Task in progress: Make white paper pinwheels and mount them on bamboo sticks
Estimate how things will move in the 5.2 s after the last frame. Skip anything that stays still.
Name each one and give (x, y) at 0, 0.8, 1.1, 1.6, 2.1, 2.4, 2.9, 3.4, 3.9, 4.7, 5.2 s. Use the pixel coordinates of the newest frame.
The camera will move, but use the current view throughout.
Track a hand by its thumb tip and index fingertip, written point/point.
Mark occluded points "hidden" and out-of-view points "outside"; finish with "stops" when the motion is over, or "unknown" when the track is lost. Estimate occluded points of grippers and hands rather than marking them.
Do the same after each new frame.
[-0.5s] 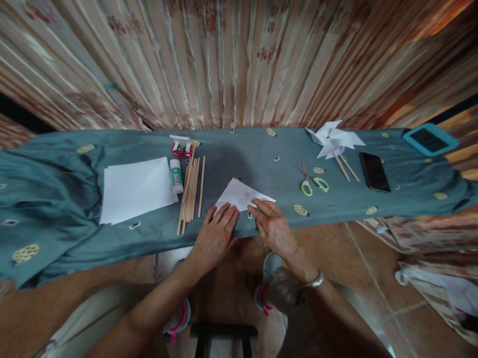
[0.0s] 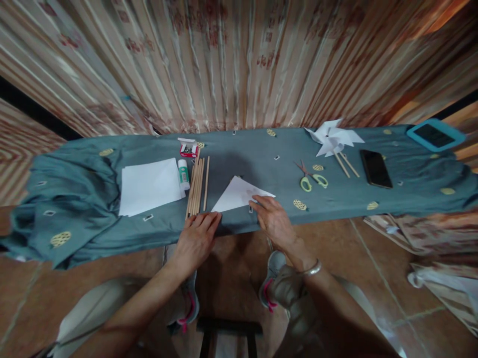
white paper square: (240, 194) (247, 194) (248, 195) (253, 202) stops
left hand: (214, 233)/(222, 216) (232, 231)/(242, 215) (233, 231)/(245, 213) (233, 212)/(245, 196) (241, 202)/(243, 189) (240, 202)/(248, 193) (240, 203)/(247, 195) (241, 202)/(248, 195) (241, 201)/(247, 195) (241, 200)/(241, 187) (249, 191)/(241, 171)
right hand: (259, 211)/(248, 203) (258, 211)/(252, 196) (251, 226)/(240, 210) (258, 209)/(254, 206) (258, 189)/(264, 179) (259, 187)/(263, 179) (260, 190)/(262, 182) (260, 190)/(262, 183) (262, 188)/(259, 183) stops

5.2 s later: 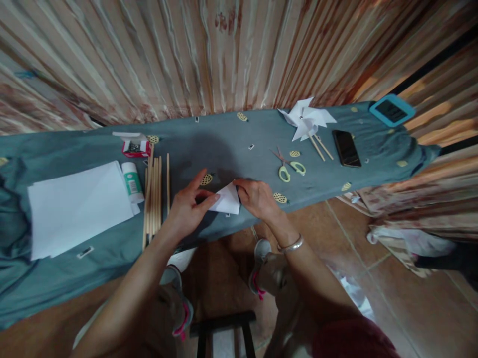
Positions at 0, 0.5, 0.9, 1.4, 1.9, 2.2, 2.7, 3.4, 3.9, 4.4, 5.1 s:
left hand: (221, 195)/(209, 171) (231, 199)/(219, 172) (234, 207)/(232, 180) (222, 204)/(225, 187) (240, 229)/(242, 208) (238, 232)/(240, 210) (240, 229)/(242, 209) (236, 234)/(241, 213) (226, 245)/(236, 223) (214, 253)/(223, 231) (205, 253)/(218, 231)
right hand: (240, 188)/(231, 184) (241, 188)/(231, 186) (240, 189)/(232, 185) (241, 188)/(231, 184) (241, 188)/(232, 183) (241, 189)/(232, 183) (241, 188)/(232, 183) (234, 194)/(231, 184) (230, 200)/(232, 185) (230, 201)/(233, 185) (233, 216)/(242, 185)

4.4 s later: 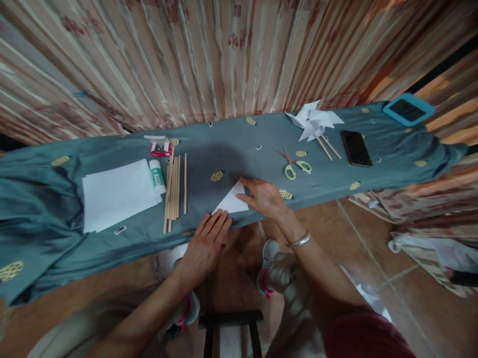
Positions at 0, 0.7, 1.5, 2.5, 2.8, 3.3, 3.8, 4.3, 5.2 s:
white paper square: (234, 201) (234, 199) (238, 197) (219, 199) (222, 194) (225, 192) (222, 193) (219, 199) (226, 199)
left hand: (222, 240)/(231, 221) (215, 239)/(227, 220) (213, 237)/(221, 215) (201, 197)/(205, 198) (212, 200)/(216, 202) (212, 203)/(216, 200) (214, 205)/(217, 200) (217, 209)/(215, 203) (200, 204)/(195, 193)
right hand: (237, 194)/(241, 180) (240, 207)/(249, 181) (247, 199)/(248, 182) (241, 208)/(229, 213) (227, 212)/(224, 200) (225, 214)/(215, 212) (226, 210)/(223, 216) (220, 219)/(221, 222) (252, 183)/(251, 183)

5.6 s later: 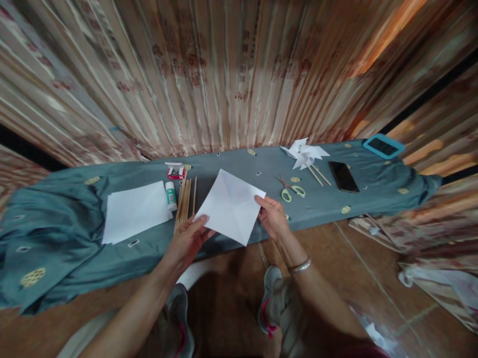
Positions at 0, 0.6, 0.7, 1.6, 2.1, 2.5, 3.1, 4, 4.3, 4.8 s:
white paper square: (232, 207) (228, 199) (226, 197) (235, 171) (199, 179) (183, 172) (196, 178) stops
green-handled scissors: (288, 188) (288, 188) (288, 188) (290, 205) (234, 230) (219, 233) stops
left hand: (210, 216)/(209, 213) (208, 205)/(206, 207) (206, 201)/(203, 203) (213, 181)/(212, 180) (176, 187)/(175, 190) (160, 184)/(159, 193) (175, 189)/(174, 193) stops
right hand: (255, 197)/(253, 195) (284, 192)/(290, 183) (286, 194)/(290, 189) (282, 215)/(281, 208) (233, 236)/(230, 228) (219, 244)/(214, 233) (219, 238)/(212, 232) stops

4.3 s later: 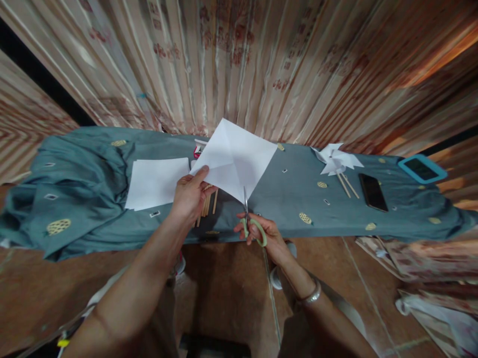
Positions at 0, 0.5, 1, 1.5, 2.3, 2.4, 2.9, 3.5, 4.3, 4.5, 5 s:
white paper square: (234, 160) (233, 161) (232, 162) (231, 161) (239, 168) (238, 169) (238, 168) (242, 172) (244, 177) stops
left hand: (211, 167)/(209, 172) (211, 167)/(208, 173) (210, 167)/(207, 174) (209, 167)/(206, 173) (218, 172)/(215, 177) (217, 172)/(215, 177) (216, 171)/(212, 178) (222, 176)/(218, 180) (224, 177)/(221, 182) stops
right hand: (248, 226)/(237, 218) (248, 227)/(238, 218) (246, 229)/(238, 220) (244, 229)/(238, 221) (247, 227)/(240, 219) (247, 228)/(240, 219) (245, 228)/(241, 219) (248, 225)/(246, 223) (250, 224)/(248, 226) (250, 223)/(248, 225) (250, 224)/(251, 228)

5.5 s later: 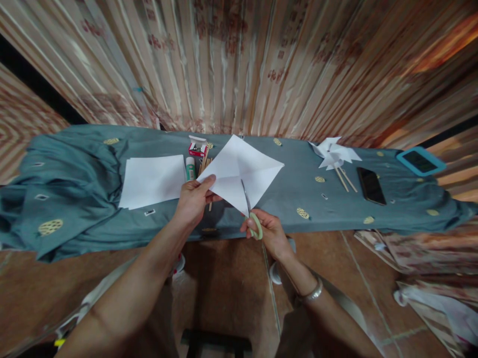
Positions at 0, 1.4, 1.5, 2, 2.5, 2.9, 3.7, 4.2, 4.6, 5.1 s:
white paper square: (239, 174) (228, 158) (231, 158) (218, 154) (236, 162) (223, 163) stops
green-handled scissors: (250, 211) (251, 215) (256, 212) (258, 214) (247, 215) (252, 212) (243, 217) stops
left hand: (218, 177)/(217, 181) (217, 178)/(211, 174) (224, 185)/(219, 180) (224, 175)/(219, 172) (240, 186)/(234, 182) (233, 185)/(228, 182) (233, 189)/(229, 188) stops
right hand: (246, 219)/(245, 223) (249, 221)/(241, 216) (254, 217)/(245, 213) (258, 222)/(244, 212) (241, 224)/(235, 214) (247, 218)/(238, 212) (241, 225)/(230, 219) (241, 227)/(231, 220) stops

